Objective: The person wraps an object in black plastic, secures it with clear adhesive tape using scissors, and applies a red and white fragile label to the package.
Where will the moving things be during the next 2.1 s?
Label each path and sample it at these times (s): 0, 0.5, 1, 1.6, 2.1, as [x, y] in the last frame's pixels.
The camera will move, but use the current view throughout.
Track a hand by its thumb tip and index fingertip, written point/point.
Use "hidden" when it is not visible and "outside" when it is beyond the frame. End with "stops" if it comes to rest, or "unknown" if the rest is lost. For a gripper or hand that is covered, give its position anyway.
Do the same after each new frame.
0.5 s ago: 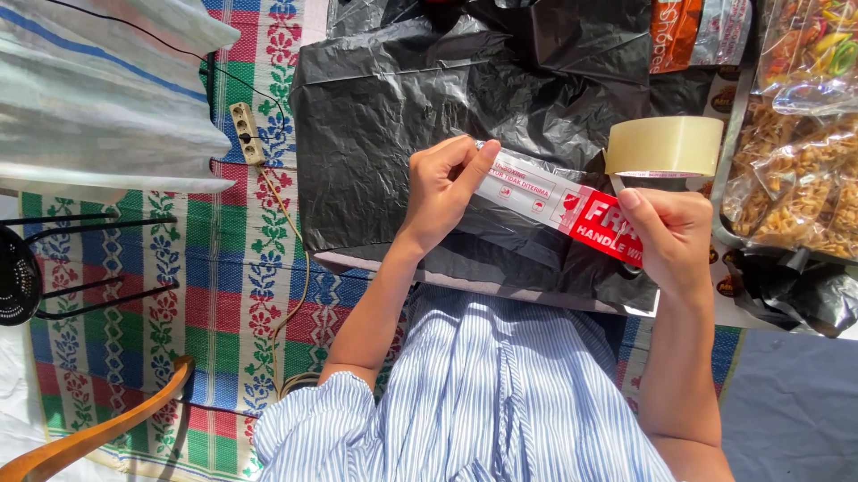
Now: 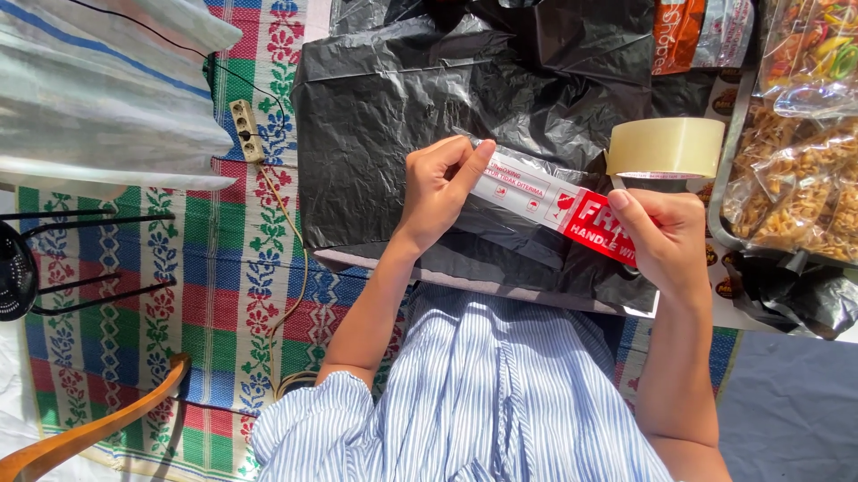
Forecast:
red and white fragile label: [556, 204] [560, 203] [579, 204] [595, 208] [596, 209]
roll of clear adhesive tape: [665, 149] [665, 149] [665, 149] [665, 149] [688, 143]
left hand: [489, 147]/[455, 183] [494, 140]/[451, 180] [529, 149]/[487, 189] [550, 161]/[508, 200] [542, 163]/[501, 202]
right hand: [613, 201]/[626, 237] [624, 196]/[639, 235] [639, 195]/[642, 205] [697, 140]/[740, 92] [685, 169]/[714, 155]

